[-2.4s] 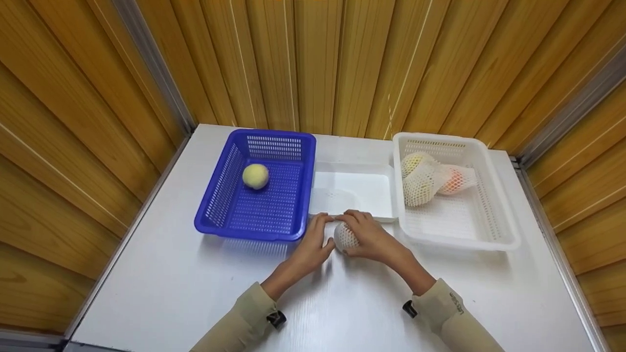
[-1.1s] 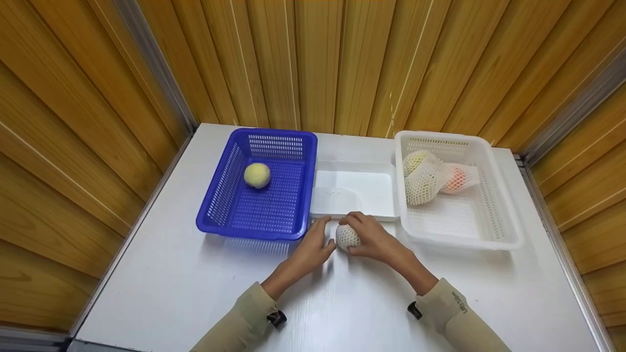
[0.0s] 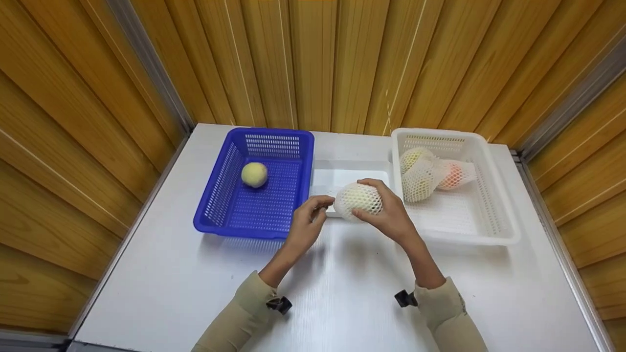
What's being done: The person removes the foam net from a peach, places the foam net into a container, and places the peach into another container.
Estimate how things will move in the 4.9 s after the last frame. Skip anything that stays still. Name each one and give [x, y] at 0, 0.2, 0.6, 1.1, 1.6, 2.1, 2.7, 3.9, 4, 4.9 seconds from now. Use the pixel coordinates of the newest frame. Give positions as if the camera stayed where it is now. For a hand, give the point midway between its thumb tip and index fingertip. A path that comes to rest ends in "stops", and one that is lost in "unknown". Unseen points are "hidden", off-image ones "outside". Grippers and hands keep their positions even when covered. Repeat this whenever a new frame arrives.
pale yellow peach with red blush: [362, 199] [360, 198] [361, 198] [356, 201] [352, 200] [351, 201] [344, 204] [328, 209] [326, 209] [309, 204]
left hand: [335, 208] [335, 205] [338, 208] [343, 209] [350, 208] [349, 208] [348, 211] [333, 213] [332, 213] [318, 207]
right hand: [360, 199] [359, 196] [361, 196] [356, 197] [355, 195] [355, 196] [357, 203] [364, 208] [365, 208] [376, 200]

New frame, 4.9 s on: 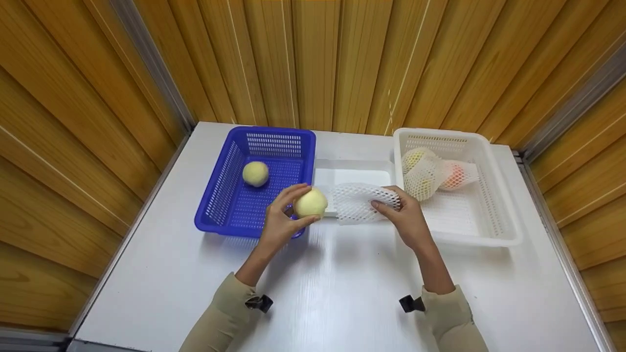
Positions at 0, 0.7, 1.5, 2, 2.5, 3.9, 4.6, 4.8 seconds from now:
pale yellow peach with red blush: [311, 203] [296, 200] [267, 190] [244, 189] [241, 190] [246, 190] [243, 195] [244, 195]
white foam net: [364, 202] [369, 200] [362, 187] [356, 182] [346, 178] [337, 176] stops
left hand: [320, 207] [305, 202] [275, 190] [254, 187] stops
right hand: [378, 201] [384, 197] [383, 186] [379, 183] [368, 178] [358, 171] stops

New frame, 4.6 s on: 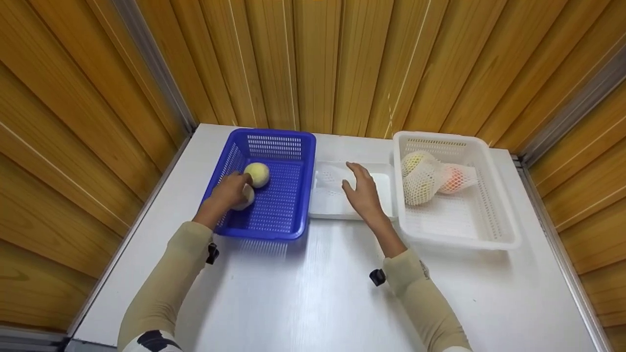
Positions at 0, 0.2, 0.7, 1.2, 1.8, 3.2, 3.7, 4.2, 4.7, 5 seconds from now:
large golden yellow peach: [419, 188] [419, 188] [419, 188] [419, 188] [419, 188] [417, 189] [416, 188] [417, 195] [420, 202] [418, 202]
white foam net: [424, 183] [424, 183] [424, 183] [424, 183] [424, 183] [418, 184] [414, 184] [414, 193] [419, 200] [417, 200]
left hand: [253, 193] [256, 190] [281, 196] [300, 206] [331, 218] [388, 235] [404, 221] [413, 218] stops
right hand: [351, 174] [355, 175] [388, 173] [413, 178] [432, 174] [422, 177] [417, 185] [415, 197] [424, 203] [422, 205]

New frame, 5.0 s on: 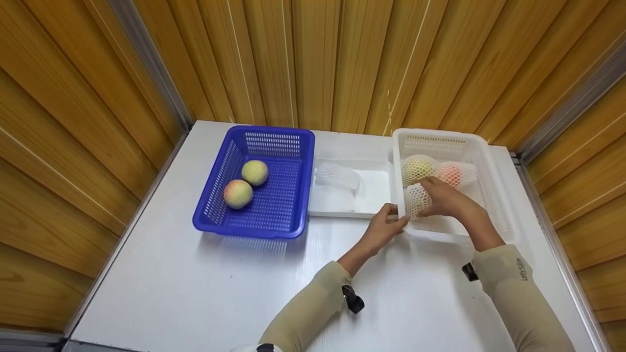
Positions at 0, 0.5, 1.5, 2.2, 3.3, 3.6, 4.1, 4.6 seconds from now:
large golden yellow peach: [419, 200] [417, 200] [419, 194] [419, 189] [416, 185] [411, 186] [396, 193] [376, 206]
white foam net: [418, 199] [415, 199] [417, 193] [417, 188] [413, 185] [408, 186] [393, 193] [373, 206]
left hand: [412, 216] [412, 215] [411, 215] [411, 215] [396, 215] [385, 216] [367, 214] [354, 220]
right hand: [421, 203] [418, 204] [424, 199] [423, 195] [415, 186] [410, 188] [396, 195] [376, 207]

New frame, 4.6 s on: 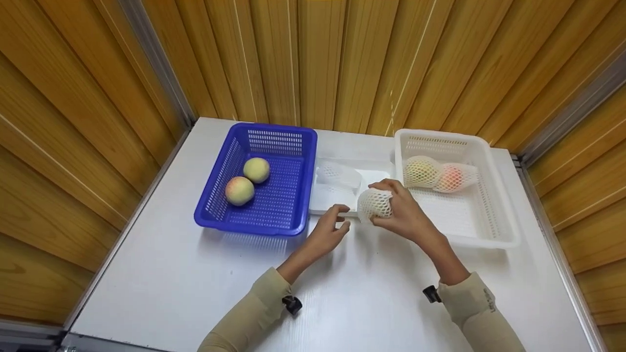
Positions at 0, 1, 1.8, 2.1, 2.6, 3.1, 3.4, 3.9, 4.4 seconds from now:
large golden yellow peach: [377, 205] [345, 231] [348, 225] [346, 225] [337, 229] [339, 228] [347, 226] [357, 224] [357, 216]
white foam net: [374, 205] [343, 231] [345, 225] [344, 226] [334, 229] [335, 228] [344, 226] [354, 224] [354, 217]
left hand: [355, 219] [336, 226] [333, 228] [333, 230] [331, 229] [330, 229] [331, 229] [332, 230] [335, 233]
right hand: [377, 206] [346, 234] [347, 222] [343, 223] [337, 232] [342, 232] [347, 230] [357, 228] [355, 220]

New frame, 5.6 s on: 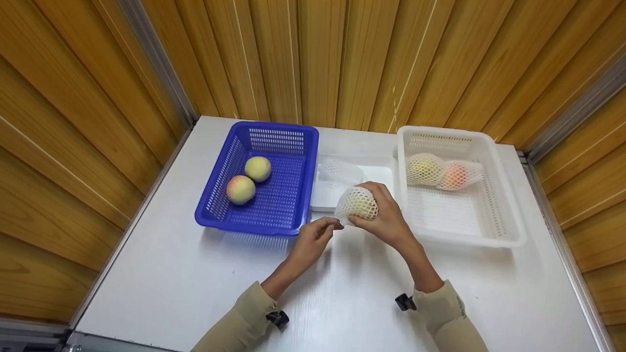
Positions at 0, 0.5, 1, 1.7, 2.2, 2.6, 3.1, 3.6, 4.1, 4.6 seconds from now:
large golden yellow peach: [362, 203] [362, 201] [357, 204] [354, 206] [344, 206] [338, 207] [326, 207] [289, 192] [272, 191] [269, 189]
white foam net: [357, 205] [356, 202] [350, 205] [349, 207] [342, 208] [341, 209] [362, 204] [371, 202] [378, 192] [374, 188]
left hand: [343, 228] [340, 216] [336, 209] [338, 213] [345, 214] [342, 218] [330, 210] [292, 196] [275, 193] [268, 185]
right hand: [358, 205] [359, 203] [356, 203] [357, 202] [349, 203] [350, 207] [374, 202] [382, 199] [398, 189] [391, 185]

